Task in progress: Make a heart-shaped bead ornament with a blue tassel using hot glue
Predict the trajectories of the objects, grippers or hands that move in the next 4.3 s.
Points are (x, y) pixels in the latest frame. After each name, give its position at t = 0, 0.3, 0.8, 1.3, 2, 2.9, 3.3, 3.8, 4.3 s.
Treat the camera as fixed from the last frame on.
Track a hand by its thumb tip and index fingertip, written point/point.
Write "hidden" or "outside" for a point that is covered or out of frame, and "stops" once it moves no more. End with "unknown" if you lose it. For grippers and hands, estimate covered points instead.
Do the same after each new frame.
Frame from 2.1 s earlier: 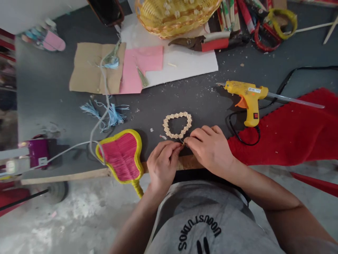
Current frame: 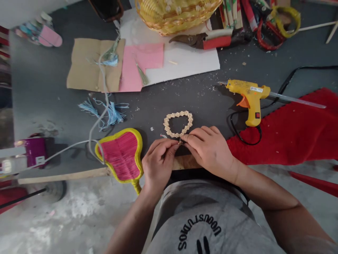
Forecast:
blue tassel: (181, 142) (177, 142) (177, 142) (177, 143) (178, 143) (179, 145) (185, 150) (184, 154) (183, 157)
left hand: (174, 144)/(177, 144) (171, 142)/(173, 141) (171, 142)/(176, 142) (172, 145)/(176, 143) (173, 145)/(178, 144) (123, 156)/(130, 143) (150, 156)/(156, 154) (153, 157)/(157, 162) (153, 156)/(157, 158)
right hand: (186, 144)/(183, 140) (181, 147)/(181, 139) (178, 144)/(184, 144) (178, 145)/(183, 145) (179, 144)/(184, 146) (180, 146)/(184, 146) (187, 156)/(189, 154) (191, 161)/(194, 159) (183, 170)/(191, 174)

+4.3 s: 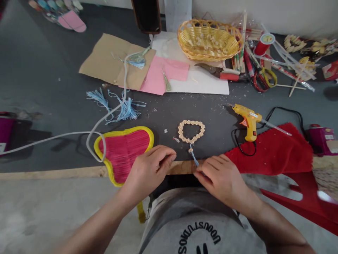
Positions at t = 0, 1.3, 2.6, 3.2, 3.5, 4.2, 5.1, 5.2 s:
blue tassel: (195, 160) (190, 168) (189, 157) (186, 170) (185, 168) (183, 170) (190, 170) (191, 169)
left hand: (172, 155)/(174, 158) (184, 152)/(187, 146) (193, 153)/(184, 145) (192, 154)/(187, 154) (190, 150)/(183, 157) (194, 155)/(188, 162) (195, 163)/(190, 165) (192, 163)/(191, 163)
right hand: (197, 172)/(202, 176) (205, 162)/(207, 167) (189, 175)/(183, 169) (209, 164)/(205, 167) (205, 165)/(201, 164) (192, 170)/(190, 169) (207, 160)/(201, 156) (214, 157)/(204, 153)

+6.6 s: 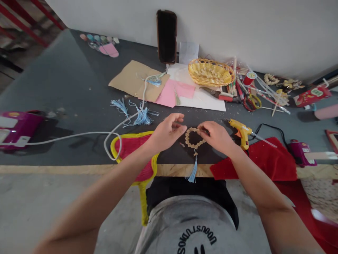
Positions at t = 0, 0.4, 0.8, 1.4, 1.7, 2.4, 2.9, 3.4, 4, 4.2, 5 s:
heart-shaped bead ornament: (195, 138) (203, 125) (224, 90) (242, 74) (243, 81) (233, 92) (228, 101) (221, 102) (217, 112) (214, 117) (204, 110)
blue tassel: (194, 171) (195, 149) (215, 115) (228, 110) (229, 117) (219, 121) (215, 127) (209, 125) (204, 135) (200, 137) (193, 137)
left hand: (186, 127)/(185, 119) (190, 108)/(198, 114) (207, 94)/(215, 100) (223, 110)/(218, 102) (223, 115)/(220, 106) (218, 119)/(213, 112) (218, 123)/(214, 117) (214, 122)/(212, 117) (211, 132)/(210, 127) (207, 132)/(208, 130) (200, 121)/(202, 124)
right hand: (199, 132)/(198, 132) (211, 122)/(212, 120) (239, 84)/(244, 79) (261, 66)/(265, 62) (259, 73)/(263, 71) (251, 86)/(251, 85) (246, 97)/(246, 95) (237, 97)/(234, 95) (228, 108)/(230, 106) (224, 113)/(225, 111) (207, 105)/(209, 101)

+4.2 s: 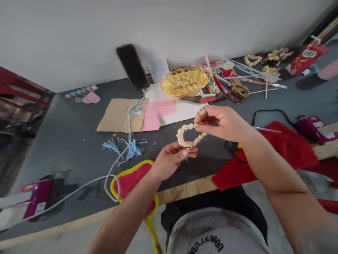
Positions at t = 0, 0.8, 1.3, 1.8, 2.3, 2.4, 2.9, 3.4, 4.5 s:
heart-shaped bead ornament: (191, 135) (184, 126) (185, 117) stops
blue tassel: (187, 157) (183, 155) (184, 144) (180, 144) stops
left hand: (189, 152)/(192, 146) (185, 138)/(189, 139) (187, 130)/(188, 128) (186, 126)/(188, 127) (187, 126)/(187, 128) (187, 126)/(187, 128) (186, 128)/(187, 128) (185, 127)/(187, 128) (188, 129)/(190, 131)
right hand: (197, 130)/(198, 125) (184, 120)/(185, 116) (183, 113)/(186, 110) (194, 122)/(192, 123) (190, 128)/(186, 128) (190, 127)/(186, 128) (190, 127)/(187, 130) (190, 127)/(185, 127) (191, 131)/(187, 132)

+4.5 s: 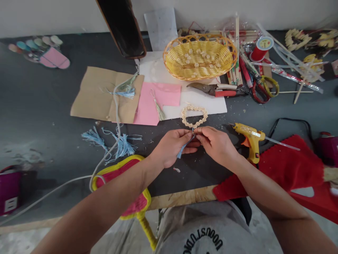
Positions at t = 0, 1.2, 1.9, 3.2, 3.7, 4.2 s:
blue tassel: (182, 149) (198, 152) (206, 147) (197, 154) (197, 153) (200, 155)
left hand: (197, 133)/(199, 135) (198, 167)/(204, 161) (189, 146)/(190, 143) (188, 142)/(193, 138) (180, 167)/(193, 156) (195, 188)/(204, 180)
right hand: (200, 135)/(194, 136) (212, 146)/(207, 145) (205, 149)/(210, 149) (205, 146)/(200, 142) (210, 158)/(201, 151) (210, 160)/(204, 156)

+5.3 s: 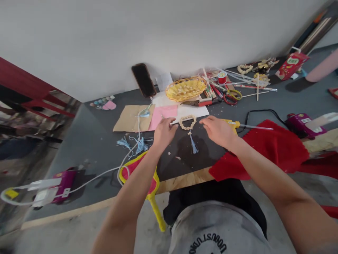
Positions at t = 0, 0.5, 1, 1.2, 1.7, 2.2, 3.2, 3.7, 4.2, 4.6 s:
heart-shaped bead ornament: (187, 123) (189, 122) (184, 106) (180, 92) (183, 82) (184, 81) (193, 90) (194, 92) (195, 96) (194, 98)
blue tassel: (194, 145) (193, 144) (188, 129) (181, 112) (186, 121) (189, 121) (191, 124) (191, 122) (190, 124) (189, 126)
left hand: (176, 125)/(175, 119) (184, 118)/(184, 117) (178, 103)/(178, 100) (175, 92)/(173, 87) (176, 75)/(169, 66) (179, 73)/(168, 67) (187, 82)/(176, 80) (184, 87)/(178, 83) (184, 92)/(178, 89) (183, 94)/(178, 90)
right hand: (206, 126)/(200, 125) (206, 125)/(202, 123) (199, 110)/(197, 103) (191, 114)/(189, 104) (188, 111)/(182, 105) (189, 111)/(189, 104) (188, 118)/(188, 114) (188, 117)/(190, 115) (188, 122)/(187, 119) (187, 121)/(187, 120)

